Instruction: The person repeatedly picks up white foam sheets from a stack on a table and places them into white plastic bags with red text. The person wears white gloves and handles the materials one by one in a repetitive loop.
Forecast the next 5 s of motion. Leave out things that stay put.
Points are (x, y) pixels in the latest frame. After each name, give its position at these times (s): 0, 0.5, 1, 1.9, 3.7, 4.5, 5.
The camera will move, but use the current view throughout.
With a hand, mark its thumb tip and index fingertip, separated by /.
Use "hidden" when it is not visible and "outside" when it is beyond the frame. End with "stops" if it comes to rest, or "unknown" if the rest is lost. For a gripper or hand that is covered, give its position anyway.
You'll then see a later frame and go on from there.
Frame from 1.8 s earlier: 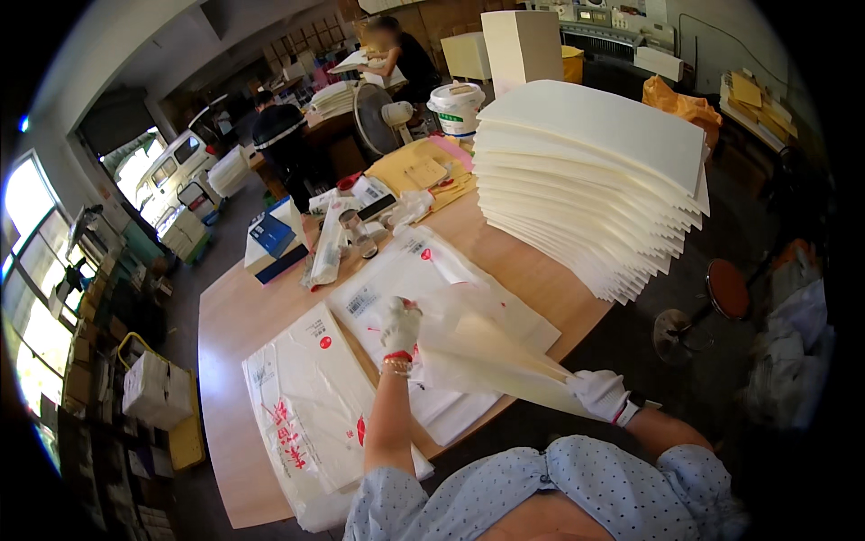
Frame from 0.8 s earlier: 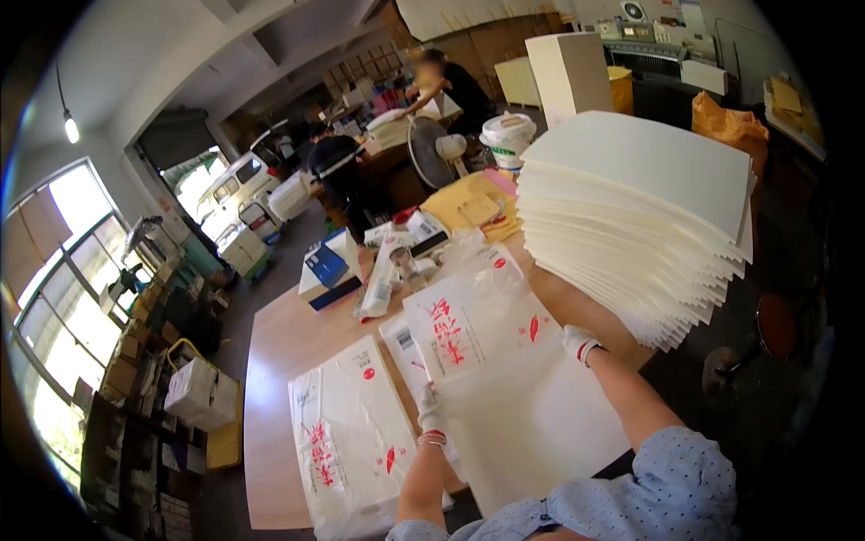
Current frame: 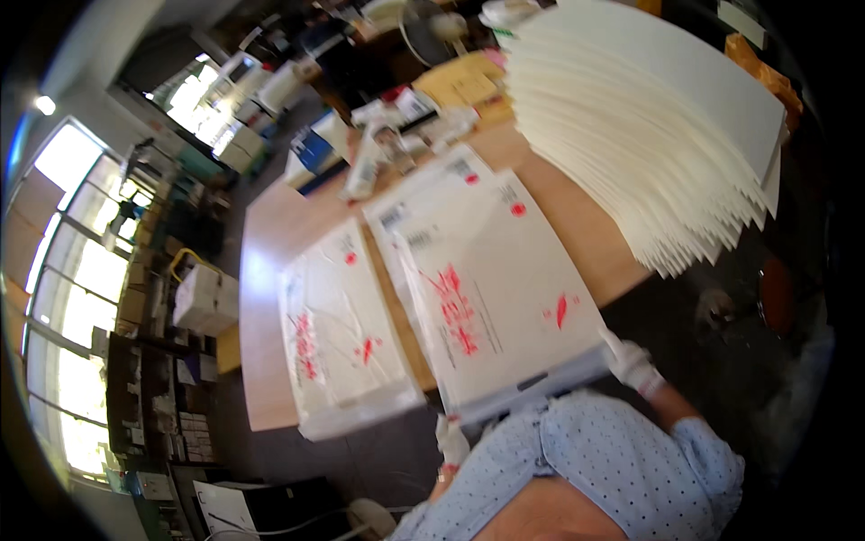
white foam sheet: (493, 295) (368, 306) hidden hidden hidden hidden hidden
white plastic bag with red text: (493, 298) (352, 321) (334, 333) (323, 327) stops
white foam sheet: (662, 74) (662, 74) (662, 74) (662, 74) (656, 207) (589, 235) (526, 282)
white plastic bag with red text: (419, 200) (419, 200) (419, 200) (468, 246) (474, 386) (457, 263) (455, 209)
left hand: (460, 422)/(462, 419) (312, 427)/(311, 418) (364, 370)/(356, 362) (481, 292)/(482, 294) (574, 215)/(596, 197) (439, 204)/(445, 189) (522, 284)/(515, 252)
right hand: (607, 358)/(604, 330) (479, 340)/(469, 329) (445, 393)/(450, 389) (493, 305)/(493, 310) (795, 241)/(791, 226) (614, 350)/(616, 339) (546, 261)/(553, 239)

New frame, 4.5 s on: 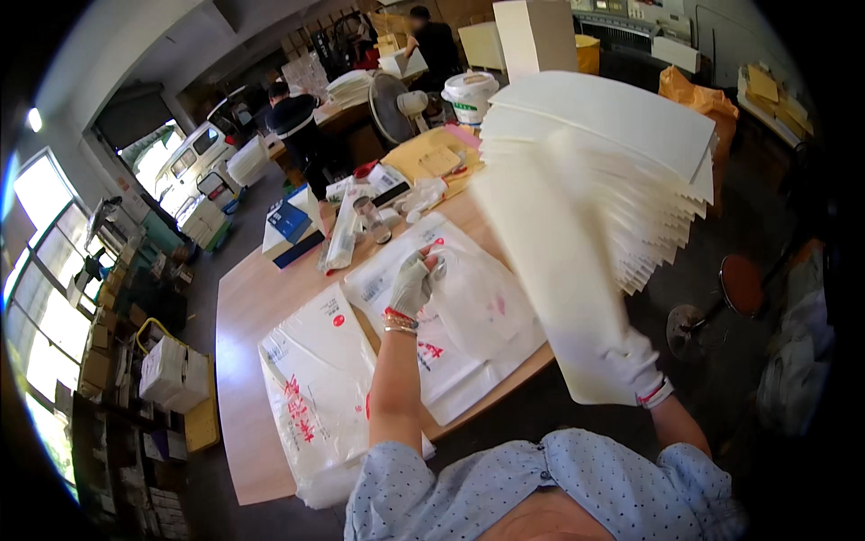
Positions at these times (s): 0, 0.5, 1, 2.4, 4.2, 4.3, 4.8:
white foam sheet: (561, 270) (503, 327) (494, 372) (317, 385) hidden hidden hidden
white plastic bag with red text: (453, 308) (448, 261) (455, 277) (320, 392) (329, 380) stops
white plastic bag with red text: hidden (384, 288) (384, 288) (384, 288) (462, 298) (468, 299) (493, 289)
left hand: (431, 258)/(433, 247) (511, 321)/(500, 294) (416, 366)/(411, 356) (280, 481)/(276, 476) (434, 277)/(413, 251) (429, 279)/(405, 253) (586, 252)/(584, 231)
right hand: (606, 351)/(605, 343) (527, 300)/(530, 281) (548, 309)/(547, 296) (417, 430)/(413, 429) (529, 320)/(522, 307) (560, 303)/(551, 288) (672, 128)/(667, 124)

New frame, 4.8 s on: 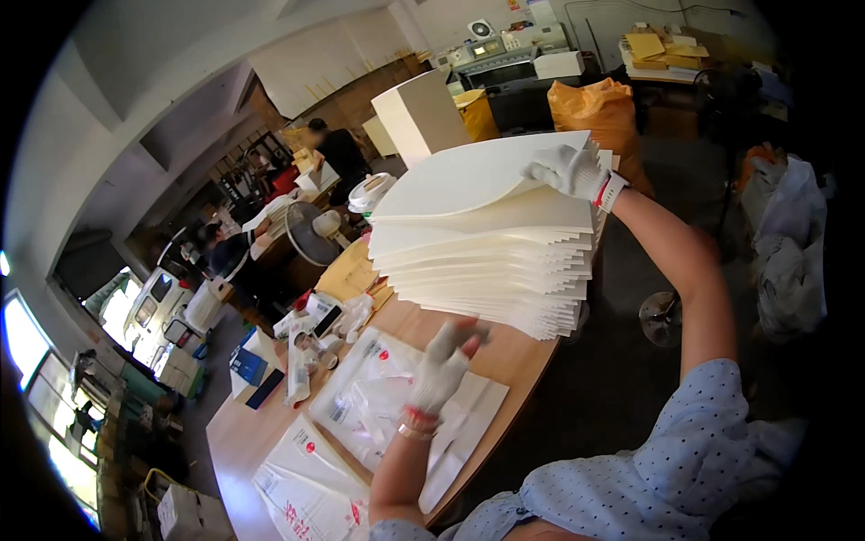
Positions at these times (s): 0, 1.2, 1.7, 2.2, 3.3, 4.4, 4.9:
white foam sheet: (480, 176) (518, 308) (497, 412) (479, 428) (447, 430) hidden hidden
white plastic bag with red text: (399, 403) (401, 412) (393, 393) (391, 372) (441, 433) (307, 496) (307, 496)
white plastic bag with red text: hidden hidden (368, 435) (368, 435) (368, 435) (368, 435) (406, 409)
left hand: (475, 342)/(472, 322) (372, 391)/(357, 382) (472, 382)/(463, 359) (402, 440)/(387, 433) (463, 526)/(461, 523) (415, 487)/(407, 481) (445, 441)/(448, 441)
right hand: (535, 175)/(531, 171) (565, 409)/(564, 404) (495, 414)/(494, 405) (486, 355)/(481, 344) (566, 416)/(579, 410) (478, 494)/(482, 496) (486, 451)/(487, 455)

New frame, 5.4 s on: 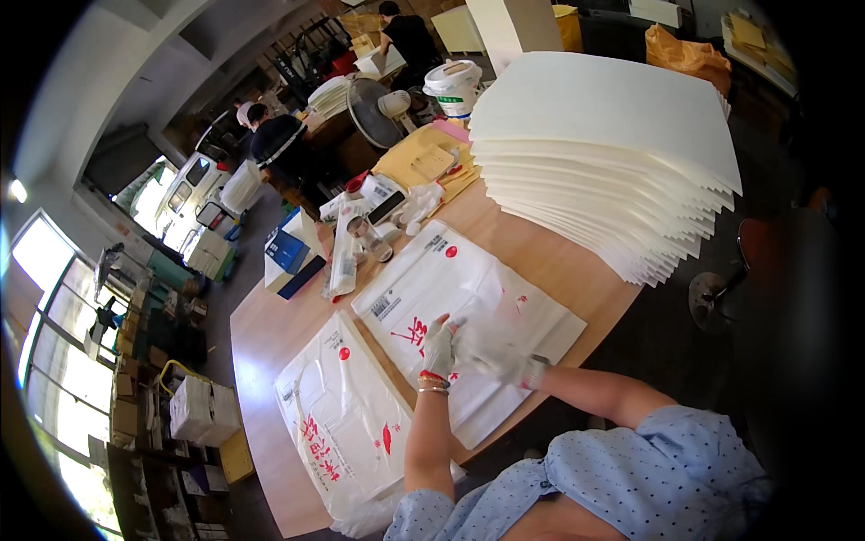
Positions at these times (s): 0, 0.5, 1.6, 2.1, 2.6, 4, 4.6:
white foam sheet: (608, 108) (608, 108) (610, 254) (617, 237) (528, 332) (490, 356) (344, 414)
white plastic bag with red text: (459, 314) (478, 331) (513, 438) (467, 340) (475, 315) (498, 369) (347, 428)
left hand: (446, 323)/(444, 314) (444, 303)/(419, 280) (573, 356)/(580, 299) (433, 305)/(410, 289) (559, 329)/(553, 304) (481, 475)/(483, 475) (326, 522)/(321, 522)
right hand: (476, 356)/(469, 346) (595, 312)/(589, 296) (727, 256)/(715, 247) (646, 349)/(645, 337) (560, 308)/(549, 307) (620, 357)/(613, 356) (434, 459)/(436, 458)

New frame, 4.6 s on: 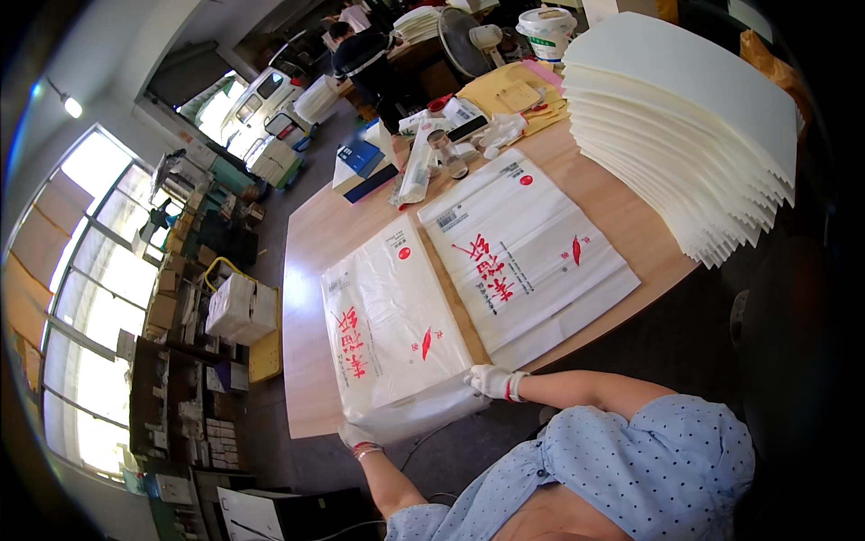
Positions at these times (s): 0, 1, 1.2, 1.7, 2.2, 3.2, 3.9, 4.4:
white foam sheet: (689, 81) (689, 81) (689, 81) (689, 81) (712, 70) (680, 199) (600, 291) (558, 314)
white plastic bag with red text: (524, 257) (529, 245) (525, 243) (525, 247) (526, 246) (526, 246) (541, 227) (525, 220)
left hand: (341, 427)/(336, 426) (548, 285)/(545, 294) (501, 257)/(509, 258) (520, 220)/(502, 196) (614, 234)/(618, 205) (649, 319)/(652, 280) (607, 256)/(611, 233) (489, 292)/(483, 283)
right hand: (466, 381)/(467, 381) (557, 300)/(551, 302) (580, 292)/(584, 284) (560, 292)/(556, 279) (781, 144)/(779, 116) (680, 296)/(683, 284) (618, 293)/(620, 285) (615, 246)/(616, 235)

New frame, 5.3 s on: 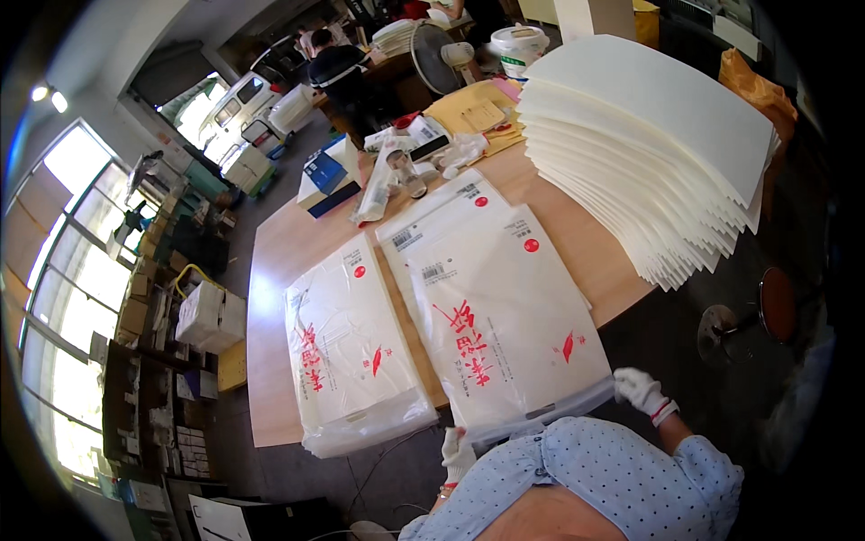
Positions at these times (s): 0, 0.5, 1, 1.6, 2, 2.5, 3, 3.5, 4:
white foam sheet: (503, 318) (355, 322) hidden hidden hidden hidden hidden hidden hidden
white plastic bag with red text: (503, 325) (350, 331) (330, 339) stops
white foam sheet: (655, 105) (655, 105) (655, 105) (655, 105) (655, 105) (655, 105) (655, 105) (683, 92) (651, 258)
white plastic bag with red text: (432, 216) (432, 216) (432, 216) (474, 264) (455, 265) (459, 265) (475, 272) (509, 275) (509, 275)
left hand: (459, 427)/(460, 428) (297, 430)/(292, 423) (436, 364)/(432, 357) (515, 309)/(514, 309) (489, 288)/(491, 299) (467, 258)/(471, 269) (469, 240)/(453, 215) (590, 258)/(593, 232) (565, 263)/(591, 236)
right hand: (623, 377)/(622, 357) (449, 369)/(443, 367) (495, 396)/(495, 397) (526, 318)/(521, 321) (547, 304)/(556, 300) (545, 296)/(544, 286) (551, 301)/(546, 286) (743, 145)/(742, 119) (761, 256)/(755, 249)

